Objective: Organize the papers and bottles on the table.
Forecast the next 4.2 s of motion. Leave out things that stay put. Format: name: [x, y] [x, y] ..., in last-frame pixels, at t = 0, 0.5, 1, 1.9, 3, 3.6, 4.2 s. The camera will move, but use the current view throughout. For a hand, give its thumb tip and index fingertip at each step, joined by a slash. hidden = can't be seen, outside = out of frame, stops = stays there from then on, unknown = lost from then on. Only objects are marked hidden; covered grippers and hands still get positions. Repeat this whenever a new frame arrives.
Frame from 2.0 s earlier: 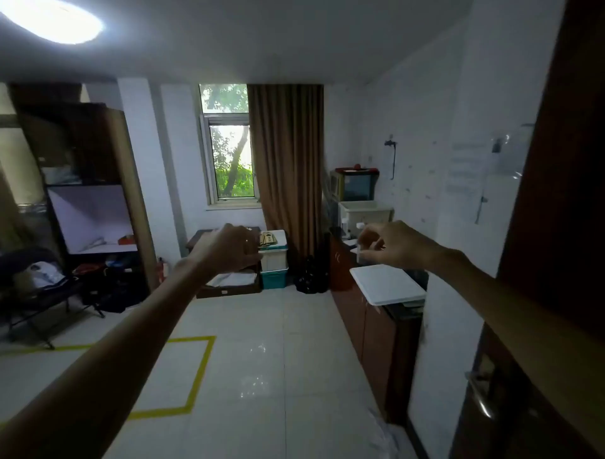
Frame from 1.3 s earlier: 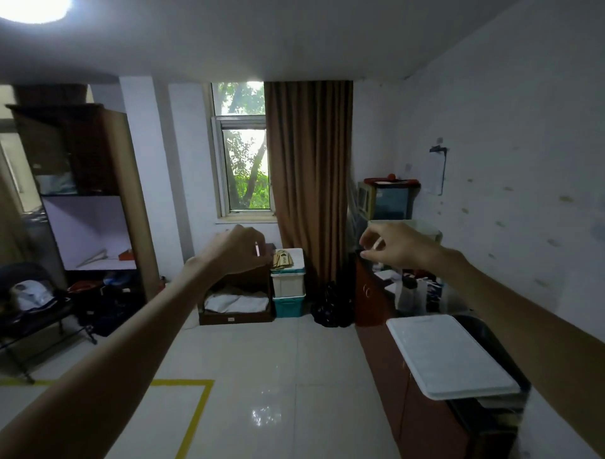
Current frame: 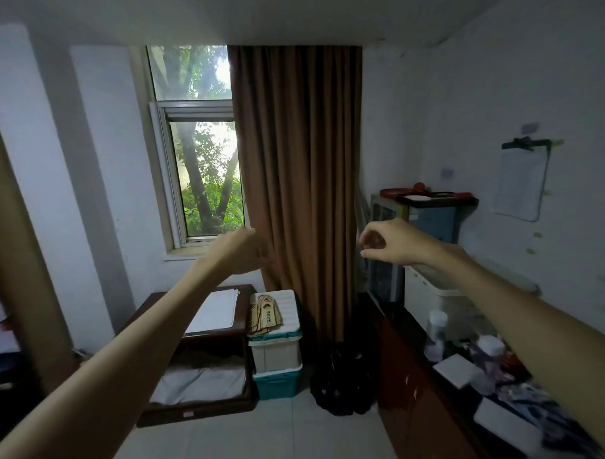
white notepad with pink binding: [508, 426] [508, 426] [508, 426] [508, 426] [508, 426] outside outside
left hand: [272, 259]/[265, 258] [277, 223]/[269, 223] [284, 204]/[280, 204] [421, 261]/[419, 261] [453, 368]/[450, 366] [459, 371]/[456, 371] [466, 365]/[466, 363]
right hand: [361, 253]/[360, 244] [328, 218]/[329, 214] [324, 202]/[325, 200] [460, 267]/[465, 266] [487, 414]/[534, 450] [494, 420]/outside [518, 388]/[520, 393]

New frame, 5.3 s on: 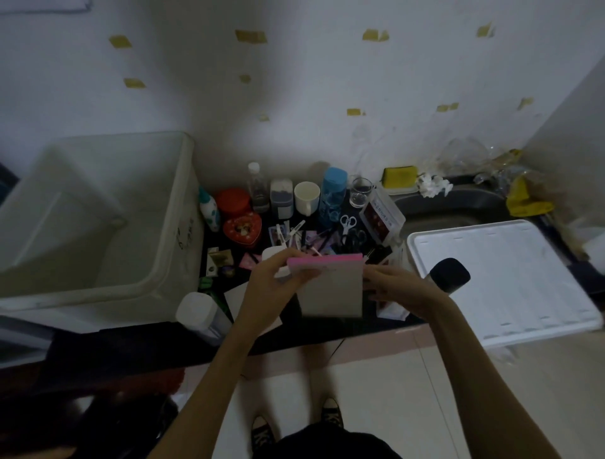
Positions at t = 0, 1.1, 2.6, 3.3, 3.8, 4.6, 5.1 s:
white notepad with pink binding: [328, 285] [235, 383] [245, 375] hidden hidden hidden hidden
white notepad with pink binding: [242, 303] [242, 303] [284, 301] [290, 344] [298, 324] [330, 338] [310, 340]
left hand: [316, 270]/[315, 266] [233, 376]/[237, 369] [229, 351]/[247, 351] [278, 323]/[293, 327] [297, 321]/[301, 313] [310, 296]/[315, 314] [281, 307]/[286, 308]
right hand: [359, 265]/[348, 275] [254, 330]/[279, 319] [294, 279]/[289, 270] [276, 302]/[271, 292] [320, 302]/[315, 290] [339, 305]/[338, 303] [320, 319]/[321, 324]

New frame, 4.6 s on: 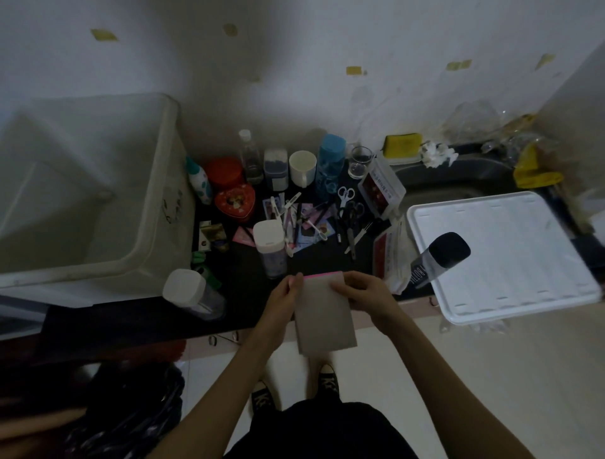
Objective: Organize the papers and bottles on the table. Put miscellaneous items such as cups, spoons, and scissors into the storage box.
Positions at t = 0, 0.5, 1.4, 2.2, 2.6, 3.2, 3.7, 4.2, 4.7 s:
white notepad with pink binding: [323, 313] [304, 314] [266, 311] [326, 286] stops
clear bottle with white lid: [193, 294] [193, 294] [193, 294] [193, 294] [196, 294] [237, 256] [230, 250] stops
clear bottle with black lid: [438, 259] [438, 259] [438, 259] [438, 259] [438, 259] [438, 259] [438, 259] [448, 236] [352, 176]
left hand: [303, 272]/[308, 290] [274, 283]/[279, 283] [245, 312]/[247, 312] [242, 289]/[231, 269] [192, 298]/[189, 270] [240, 259]/[234, 231] [302, 220]/[305, 190] [407, 255]/[409, 226] [365, 182]/[343, 147]
right hand: [332, 281]/[332, 278] [314, 294]/[315, 299] [282, 304]/[279, 302] [300, 273]/[312, 250] [259, 264]/[272, 227] [265, 268]/[277, 234] [405, 228]/[415, 211] [448, 240]/[465, 206] [372, 132]/[372, 115]

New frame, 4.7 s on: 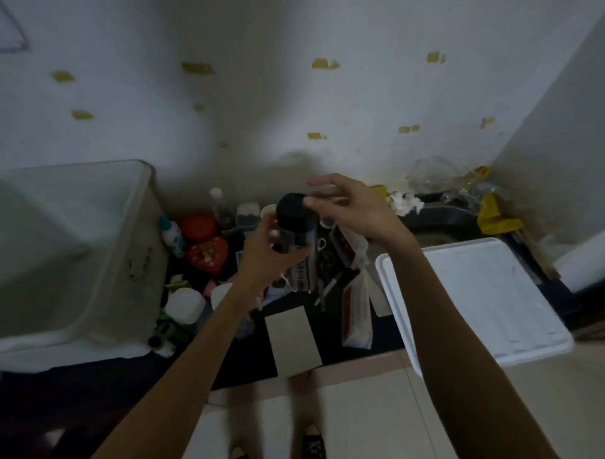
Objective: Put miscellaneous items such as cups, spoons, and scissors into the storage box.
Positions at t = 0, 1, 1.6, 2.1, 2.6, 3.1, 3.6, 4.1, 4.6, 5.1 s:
clear bottle with black lid: [298, 239] [216, 229] [156, 351] [183, 359] [186, 347] [184, 345] [184, 345] [184, 345] hidden hidden
blue water bottle: [295, 213] [289, 198] [231, 325] [232, 351] [230, 340] stops
left hand: [310, 245]/[290, 212] [230, 238]/[201, 205] [173, 373]/[146, 332] [197, 378]/[176, 348] [202, 367]/[177, 340] [175, 382]/[165, 347] [168, 291]/[164, 283] [219, 251]/[216, 248] [219, 243]/[216, 244] [240, 233]/[235, 220]
right hand: [307, 203]/[312, 186] [282, 192]/[291, 157] [226, 332]/[219, 284] [221, 369]/[229, 326] [220, 358]/[232, 321] [215, 365]/[232, 318] [245, 287]/[247, 280] [271, 274]/[276, 271] [267, 232]/[273, 240] [274, 227]/[269, 234]

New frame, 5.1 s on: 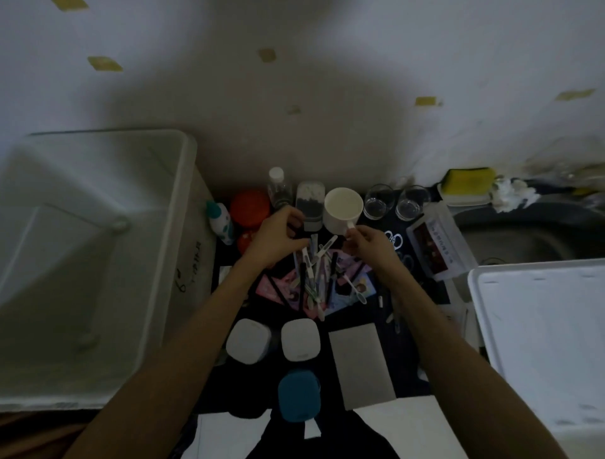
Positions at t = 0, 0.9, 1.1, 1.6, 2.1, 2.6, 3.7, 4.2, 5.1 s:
white mug: [342, 210] [269, 237] [268, 240] [271, 241] [275, 241] [293, 238] [262, 238] [259, 234] [268, 232]
white clothes peg: hidden hidden hidden hidden [334, 226] [301, 213] [261, 244] [259, 239] [268, 239]
pale clothes peg: hidden hidden hidden hidden hidden hidden hidden [324, 243] [331, 220]
left hand: [311, 242]/[303, 220] [288, 251]/[266, 213] [286, 255]/[266, 217] [292, 257]/[270, 219] [295, 259]/[275, 218] [314, 256]/[293, 210] [284, 255]/[262, 218] [280, 249]/[258, 211] [287, 249]/[269, 210]
right hand: [350, 230]/[343, 238] [320, 274]/[314, 272] [317, 274]/[315, 268] [323, 280]/[321, 275] [329, 243]/[331, 228] [300, 219]/[305, 204] [331, 269]/[330, 266] [323, 250]/[332, 247] [326, 229]/[338, 237]

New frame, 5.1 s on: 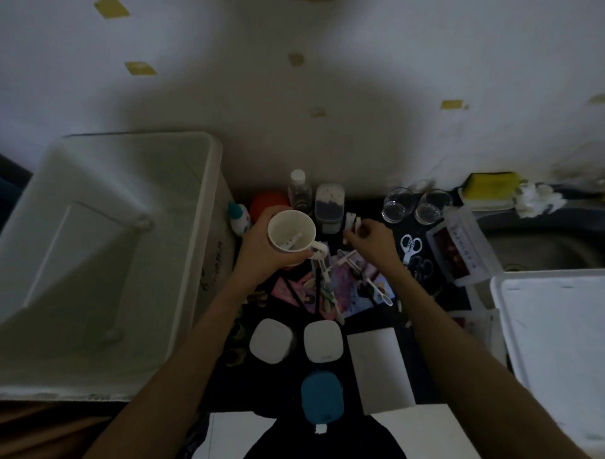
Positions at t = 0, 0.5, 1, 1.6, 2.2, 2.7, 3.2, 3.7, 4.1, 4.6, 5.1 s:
white mug: [292, 234] [321, 239] [332, 246] [299, 246] [300, 249] [296, 247] [278, 246] [278, 244] [288, 237] [300, 238] [309, 243]
white clothes peg: [292, 240] [317, 246] hidden hidden hidden hidden hidden hidden hidden hidden hidden
pale clothes peg: [353, 223] [360, 208] [351, 219] hidden hidden hidden hidden hidden hidden hidden hidden
white and green clothes peg: hidden hidden hidden hidden [341, 261] [314, 256] [279, 250] [279, 248] [288, 242] [300, 242] hidden
bunch of white pens: hidden hidden hidden hidden hidden hidden [323, 264] [325, 263] [346, 246] [345, 204] [312, 230]
left hand: [312, 251]/[293, 212] [342, 262]/[326, 215] [354, 270]/[336, 219] [322, 265]/[300, 221] [320, 268]/[301, 226] [319, 263]/[298, 224] [298, 261]/[278, 223] [300, 258]/[280, 219] [310, 253]/[290, 215] [321, 254]/[302, 215] [331, 265]/[314, 216]
right hand: [347, 232]/[359, 240] [337, 221]/[344, 218] [340, 226]/[347, 219] [332, 297]/[340, 288] [350, 266]/[351, 263] [338, 213]/[338, 215] [325, 284]/[333, 270] [330, 283]/[334, 281] [362, 258]/[367, 269] [361, 209]/[380, 227] [334, 208]/[343, 218]

